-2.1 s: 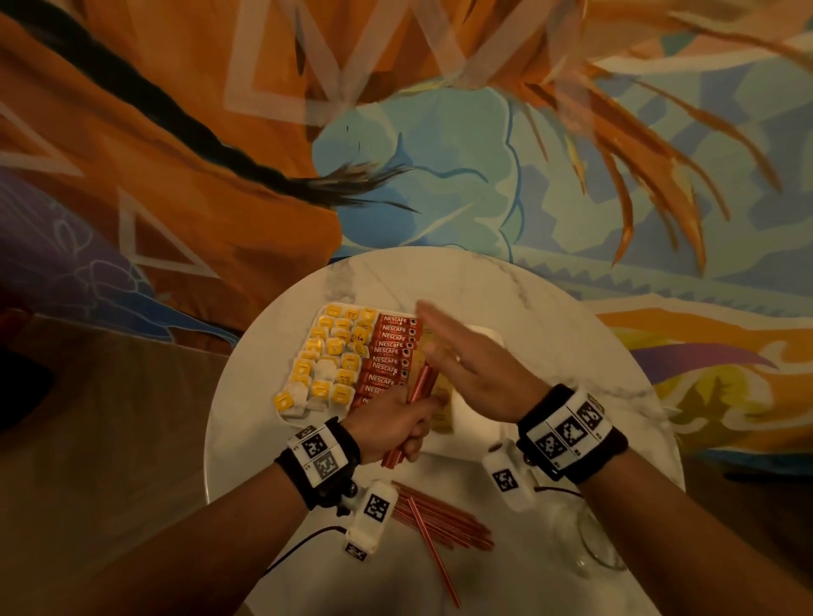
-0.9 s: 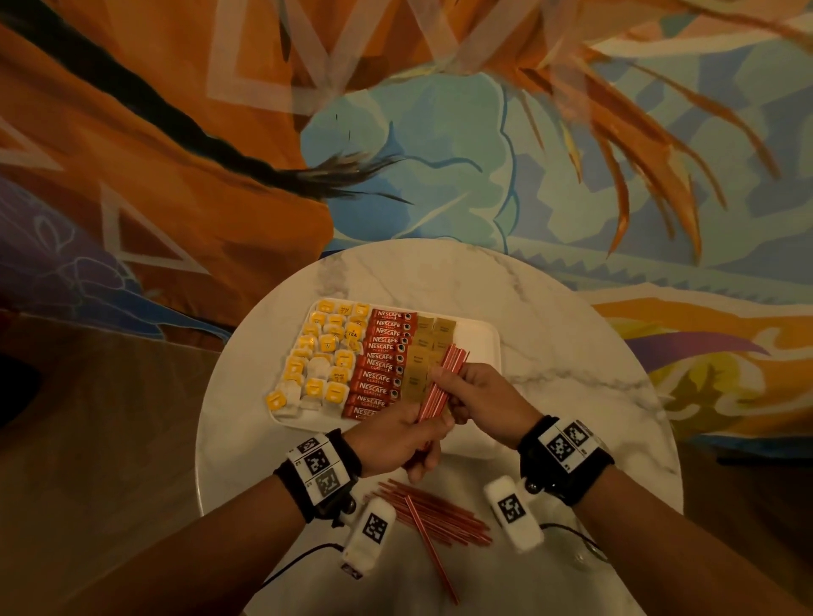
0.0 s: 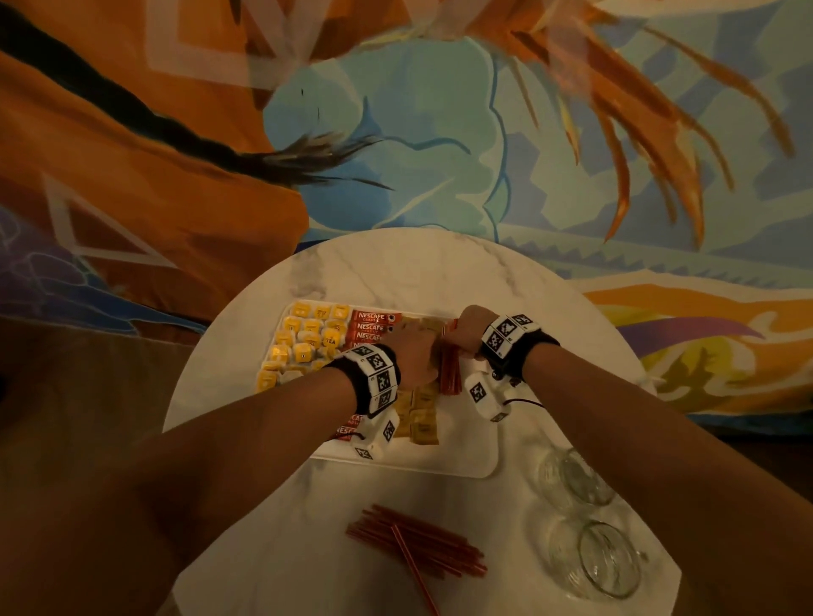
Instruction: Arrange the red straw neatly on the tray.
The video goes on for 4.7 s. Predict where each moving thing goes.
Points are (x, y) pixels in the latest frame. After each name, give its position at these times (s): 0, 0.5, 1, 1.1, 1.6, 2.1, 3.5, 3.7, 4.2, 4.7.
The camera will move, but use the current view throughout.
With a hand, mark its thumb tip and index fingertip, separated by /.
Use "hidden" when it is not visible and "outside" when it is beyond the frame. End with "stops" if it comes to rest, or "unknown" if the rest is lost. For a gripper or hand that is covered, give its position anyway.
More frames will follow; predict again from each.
bundle of red straws: (450, 359) (459, 359) (460, 357) (462, 358) (460, 380) stops
bundle of red straws: (417, 542) (417, 542) (417, 542) (417, 542) (417, 542) (411, 541) (406, 476) (411, 444) (363, 418) (361, 387)
left hand: (437, 371)/(430, 352) (445, 381)/(444, 352) (452, 386)/(456, 351) (453, 381)/(455, 350) (409, 513)/(418, 474) (401, 560)/(394, 539) (393, 488)/(390, 458) (393, 446)/(391, 428) (355, 369)/(370, 414) (365, 355)/(389, 397)
right hand: (438, 335)/(461, 348) (468, 355)/(481, 358) (474, 358)/(483, 365) (472, 356)/(484, 361) (432, 510)/(456, 509) (422, 550)/(425, 535) (418, 503)/(421, 505) (413, 472)/(402, 475) (433, 428)/(400, 456) (439, 393)/(400, 406)

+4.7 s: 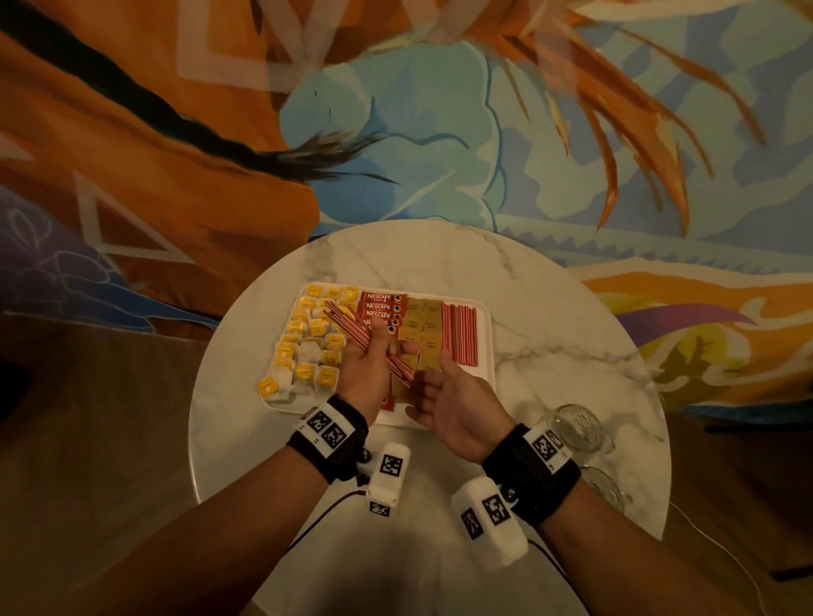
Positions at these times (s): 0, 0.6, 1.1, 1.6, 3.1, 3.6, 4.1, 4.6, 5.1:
bundle of red straws: (372, 344) (412, 369) (416, 381) (426, 389) (435, 369) (480, 326) (473, 338) stops
left hand: (376, 314)/(396, 352) (432, 382)/(420, 399) (441, 395)/(419, 410) (430, 363)/(441, 403) (440, 376)/(439, 397) (464, 345)/(455, 339) (459, 364)/(459, 329) (461, 365)/(466, 329) (463, 368)/(470, 326)
right hand: (441, 349)/(407, 365) (440, 325)/(425, 292) (426, 343)/(408, 331) (428, 340)/(442, 360) (431, 342)/(449, 366) (470, 308)/(492, 319) (469, 320)/(489, 322) (487, 335)/(483, 330) (486, 370)/(485, 343)

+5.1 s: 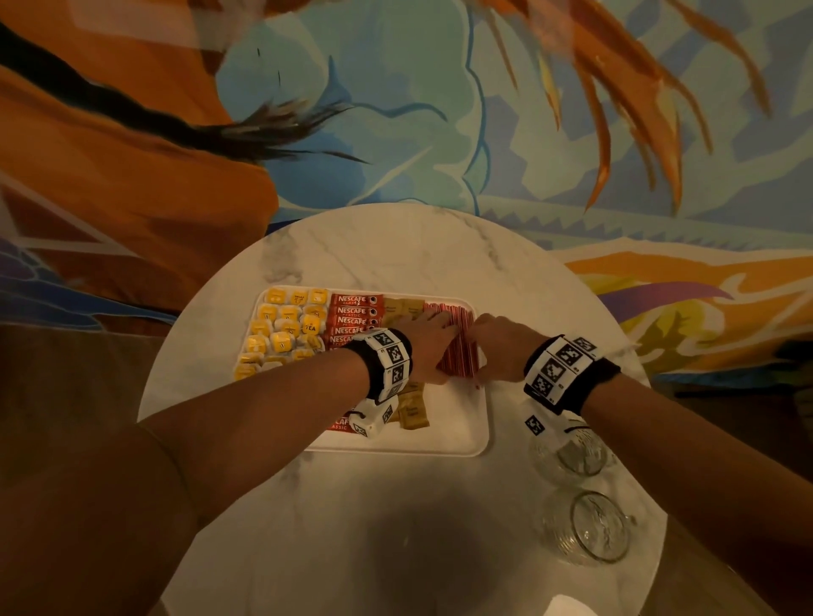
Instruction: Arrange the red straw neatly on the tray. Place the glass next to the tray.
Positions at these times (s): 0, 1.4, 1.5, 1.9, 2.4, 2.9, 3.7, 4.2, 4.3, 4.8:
white tray of coffee sachets: (362, 365) (362, 365) (362, 365) (362, 365) (362, 365) (362, 365) (365, 366) (362, 369) (361, 368) (368, 348)
left hand: (450, 379)/(455, 329) (436, 372)/(439, 346) (434, 371)/(437, 346) (443, 373)/(444, 347) (434, 344)/(435, 326) (334, 371)/(331, 347) (264, 409)/(252, 381) (260, 378)/(260, 375) (257, 376)/(256, 374) (266, 362)/(251, 368)
right hand: (476, 382)/(473, 348) (445, 372)/(457, 331) (451, 371)/(458, 332) (459, 362)/(465, 331) (445, 352)/(454, 340) (451, 370)/(464, 341) (436, 420)/(472, 405) (432, 391)/(461, 391) (434, 393)/(463, 390) (450, 387)/(481, 355)

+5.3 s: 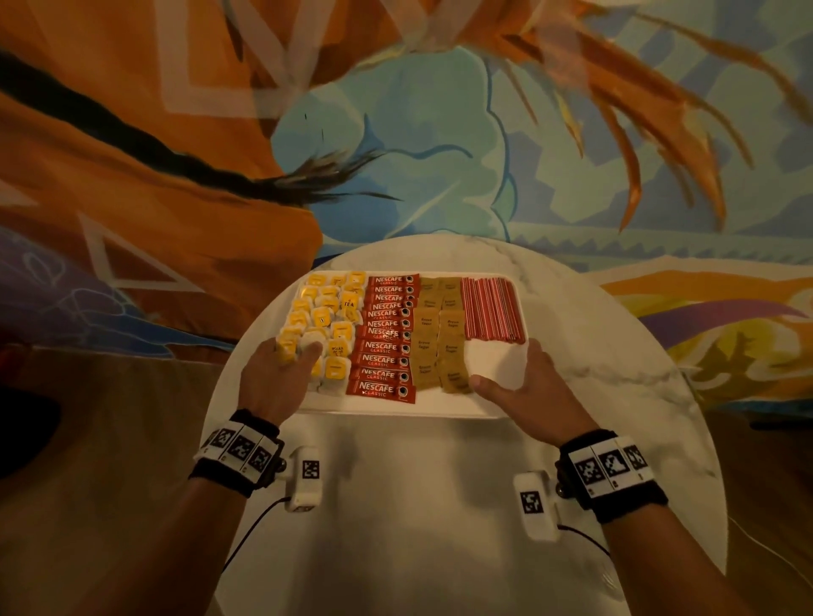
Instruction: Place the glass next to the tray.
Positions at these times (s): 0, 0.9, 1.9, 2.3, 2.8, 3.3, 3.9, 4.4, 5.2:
white tray of coffee sachets: (406, 342) (406, 308) (405, 293) (402, 291) (402, 289) (399, 287) (400, 286) (393, 283) (393, 283)
clear glass mug: (602, 476) (602, 476) (602, 476) (602, 476) (602, 476) (602, 476) (602, 476) (602, 476) (567, 423)
left hand: (317, 342)/(301, 350) (339, 313)/(300, 304) (334, 337)/(307, 301) (325, 334)/(296, 300) (327, 332)/(290, 304) (320, 329)/(293, 312) (332, 336)/(305, 311) (521, 444)/(519, 422) (573, 452)/(541, 394)
right hand: (474, 380)/(510, 344) (461, 323)/(489, 321) (463, 345)/(488, 321) (467, 341)/(488, 320) (472, 337)/(495, 314) (478, 334)/(489, 311) (469, 342)/(489, 322) (592, 449)/(581, 428) (596, 432)/(586, 402)

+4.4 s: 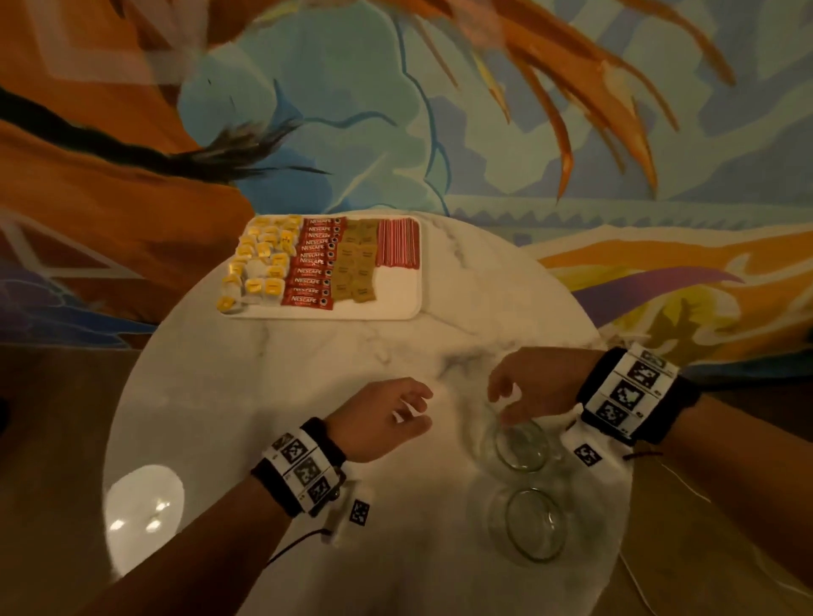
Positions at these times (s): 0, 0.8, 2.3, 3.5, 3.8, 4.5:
clear glass mug: (518, 445) (428, 391) (380, 341) (447, 319) stops
clear glass mug: (528, 522) (528, 522) (448, 322) (447, 273) (448, 270) (444, 246)
left hand: (430, 422)/(431, 399) (473, 428)/(447, 371) (409, 361)/(379, 324) (444, 284)/(431, 251) (440, 281)/(428, 247) (436, 247)/(431, 224)
right hand: (497, 423)/(493, 403) (485, 407)/(482, 378) (428, 302)/(422, 282) (476, 274)/(470, 270) (478, 266)/(474, 263) (472, 238)/(467, 237)

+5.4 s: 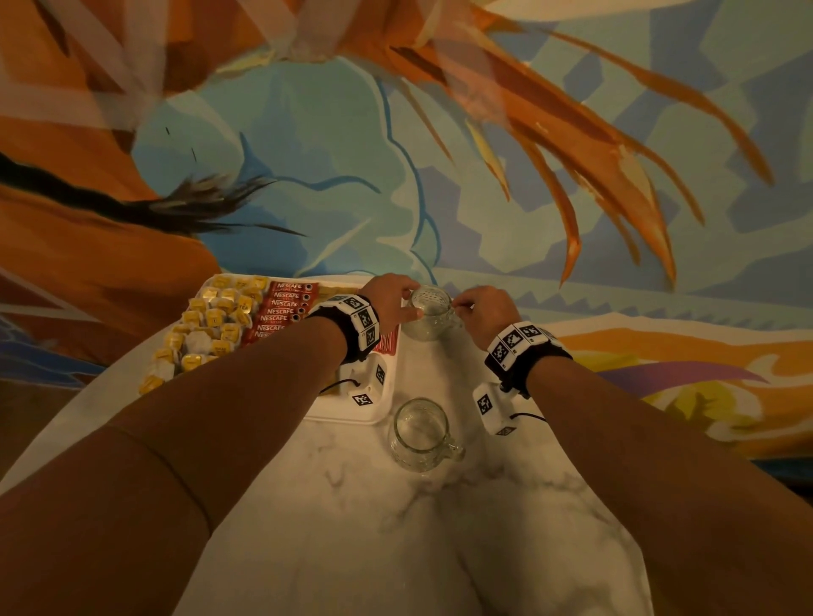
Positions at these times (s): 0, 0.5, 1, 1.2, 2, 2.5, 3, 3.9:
clear glass mug: (419, 434) (419, 434) (419, 434) (419, 435) (428, 380) (428, 380) (428, 380) (424, 360)
left hand: (420, 314)/(416, 286) (422, 319)/(415, 283) (421, 406)/(424, 369) (414, 446)/(419, 383) (429, 359)/(419, 327) (418, 315)/(413, 302) (429, 371)/(418, 327) (425, 366)/(413, 330)
right hand: (460, 306)/(453, 305) (463, 308)/(459, 305) (455, 392)/(451, 391) (456, 444)/(459, 441) (467, 352)/(470, 343) (459, 327)/(449, 311) (471, 365)/(462, 362) (461, 357)/(454, 352)

